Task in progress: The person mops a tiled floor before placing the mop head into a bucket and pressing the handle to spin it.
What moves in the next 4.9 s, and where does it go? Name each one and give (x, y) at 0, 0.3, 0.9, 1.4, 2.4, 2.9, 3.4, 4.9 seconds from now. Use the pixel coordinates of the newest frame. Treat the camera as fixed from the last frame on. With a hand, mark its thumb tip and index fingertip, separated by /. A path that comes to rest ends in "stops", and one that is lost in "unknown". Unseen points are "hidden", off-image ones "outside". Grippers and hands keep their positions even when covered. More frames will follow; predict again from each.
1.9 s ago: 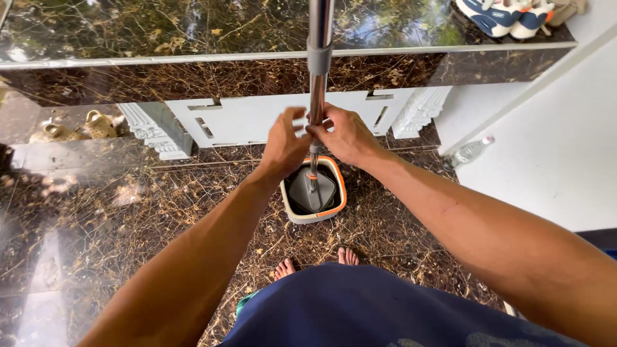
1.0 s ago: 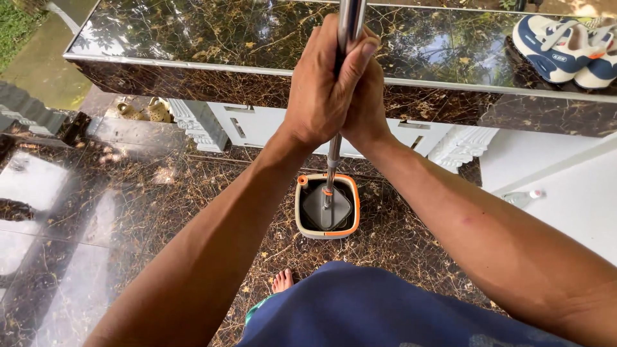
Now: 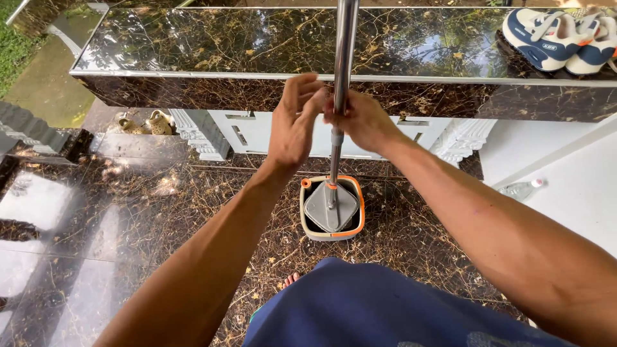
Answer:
spin mop with steel handle and grey head: (338, 130) (324, 120) (337, 131) (336, 135) (328, 134) (330, 138) (338, 148) (356, 121)
left hand: (327, 95)/(322, 85) (333, 138)/(330, 123) (351, 92)/(335, 98) (351, 96)/(339, 97) (346, 143)/(340, 143) (346, 155)/(339, 153) (329, 143)/(321, 118) (372, 102)/(364, 94)
right hand: (328, 117)/(330, 116) (315, 77)/(309, 68) (340, 177)/(346, 156) (334, 177)/(342, 172) (334, 190)/(342, 176) (349, 126)/(340, 98) (323, 147)/(330, 147) (356, 118)/(355, 116)

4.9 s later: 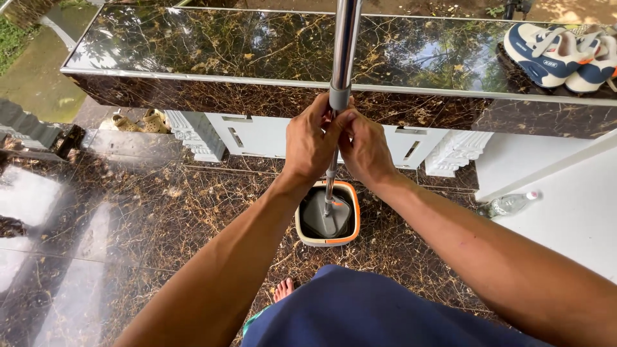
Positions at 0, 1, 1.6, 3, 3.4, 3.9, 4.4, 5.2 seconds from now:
spin mop with steel handle and grey head: (336, 130) (312, 143) (330, 136) (325, 141) (339, 155) (372, 142) (387, 141) (354, 137)
left hand: (352, 112)/(344, 103) (323, 160)/(318, 160) (346, 94)/(342, 97) (338, 103)/(335, 114) (367, 86)/(364, 86) (416, 98)/(411, 84) (422, 111)/(414, 90) (368, 135)/(358, 125)
right hand: (337, 127)/(336, 125) (314, 175)/(315, 176) (334, 112)/(330, 113) (329, 120)/(328, 121) (354, 94)/(350, 100) (389, 97)/(391, 99) (391, 105)/(390, 105) (341, 137)/(341, 140)

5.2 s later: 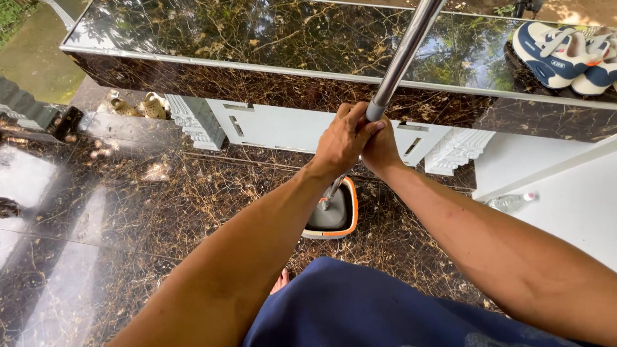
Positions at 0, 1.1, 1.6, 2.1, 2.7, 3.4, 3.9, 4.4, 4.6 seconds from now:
spin mop with steel handle and grey head: (367, 125) (434, 115) (416, 113) (393, 118) (369, 139) (365, 140) (348, 138) (345, 155) (345, 162)
left hand: (383, 124)/(373, 113) (509, 53)/(511, 11) (447, 89)/(450, 48) (400, 109)/(405, 81) (426, 60)/(409, 16) (380, 141)/(370, 113) (371, 136)/(358, 135) (374, 135)/(358, 112) (368, 114)/(369, 92)
right hand: (355, 124)/(353, 128) (519, 10)/(509, 3) (441, 41)/(435, 36) (400, 84)/(391, 80) (390, 37)/(387, 53) (362, 123)/(360, 140) (335, 164)/(337, 149) (355, 123)/(345, 126) (350, 115)/(350, 105)

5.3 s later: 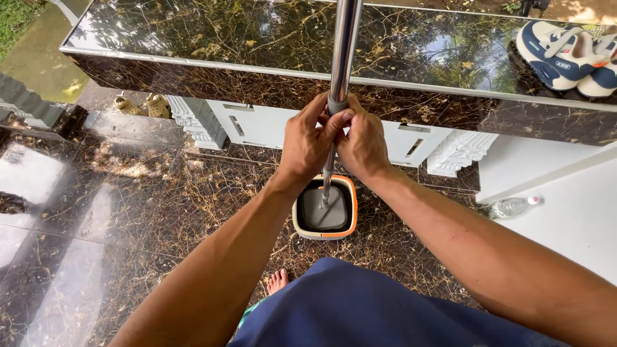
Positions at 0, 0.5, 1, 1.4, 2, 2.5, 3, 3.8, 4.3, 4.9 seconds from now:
spin mop with steel handle and grey head: (335, 125) (315, 133) (320, 141) (324, 167) (335, 156) (348, 117) (350, 113) (365, 123) (356, 127) (343, 117)
left hand: (350, 113)/(345, 100) (326, 147)/(320, 137) (326, 165)/(326, 155) (342, 142)/(340, 119) (354, 120)/(348, 98) (354, 119)/(351, 110) (352, 125)/(352, 115) (399, 31)/(384, 41) (377, 55)/(373, 49) (358, 102)/(353, 95)
right hand: (331, 118)/(334, 107) (316, 152)/(311, 145) (316, 174)/(311, 168) (324, 138)/(322, 135) (357, 117)/(333, 106) (342, 123)/(341, 114) (342, 137)/(332, 127) (367, 56)/(364, 63) (356, 70)/(346, 77) (340, 112)/(335, 119)

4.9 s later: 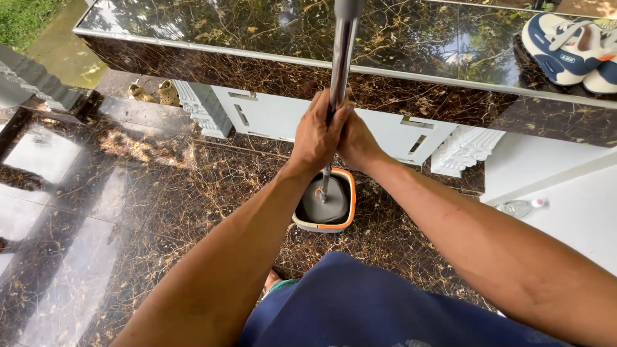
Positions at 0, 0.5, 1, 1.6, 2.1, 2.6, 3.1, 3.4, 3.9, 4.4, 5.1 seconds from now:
spin mop with steel handle and grey head: (335, 118) (342, 116) (343, 117) (314, 153) (336, 122) (349, 103) (334, 120) (319, 152) (308, 140) (323, 132) (297, 145)
left hand: (349, 103)/(348, 94) (351, 124)/(348, 113) (364, 62)/(361, 63) (338, 103)/(339, 80) (347, 119)/(346, 108) (355, 116)/(347, 115) (353, 73)/(343, 80) (339, 104)/(335, 97) (322, 135)/(318, 129) (330, 146)/(325, 145) (307, 118)/(307, 118)
right hand: (332, 112)/(328, 118) (334, 136)/(326, 127) (346, 77)/(343, 85) (321, 113)/(315, 113) (330, 126)/(329, 126) (336, 127)/(330, 122) (331, 78)/(332, 89) (322, 105)/(319, 116) (305, 135)/(303, 136) (315, 156)/(312, 147) (295, 127)/(295, 133)

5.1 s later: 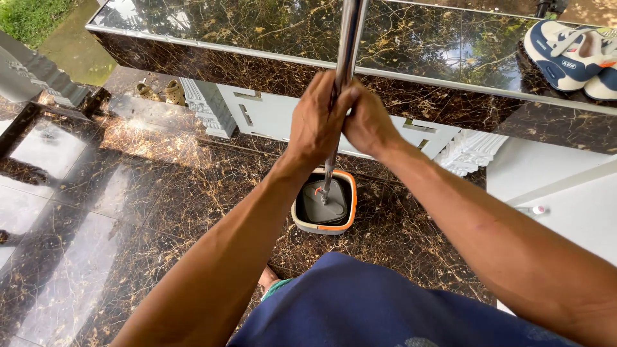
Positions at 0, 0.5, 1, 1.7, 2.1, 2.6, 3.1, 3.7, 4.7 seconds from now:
spin mop with steel handle and grey head: (336, 120) (335, 134) (346, 119) (354, 113) (338, 144) (341, 144) (334, 143) (331, 136) (323, 152)
left hand: (353, 89)/(347, 93) (355, 124)/(352, 107) (358, 125)/(353, 127) (366, 122)/(362, 130) (375, 68)/(367, 65) (361, 129)/(358, 122) (338, 162)/(338, 163) (339, 148)/(333, 153) (330, 178)/(318, 158)
right hand: (334, 103)/(333, 109) (337, 128)/(332, 132) (337, 140)/(334, 133) (346, 134)/(344, 130) (346, 76)/(350, 84) (331, 139)/(337, 131) (330, 174)/(333, 166) (327, 176)/(330, 159) (317, 134)/(321, 129)

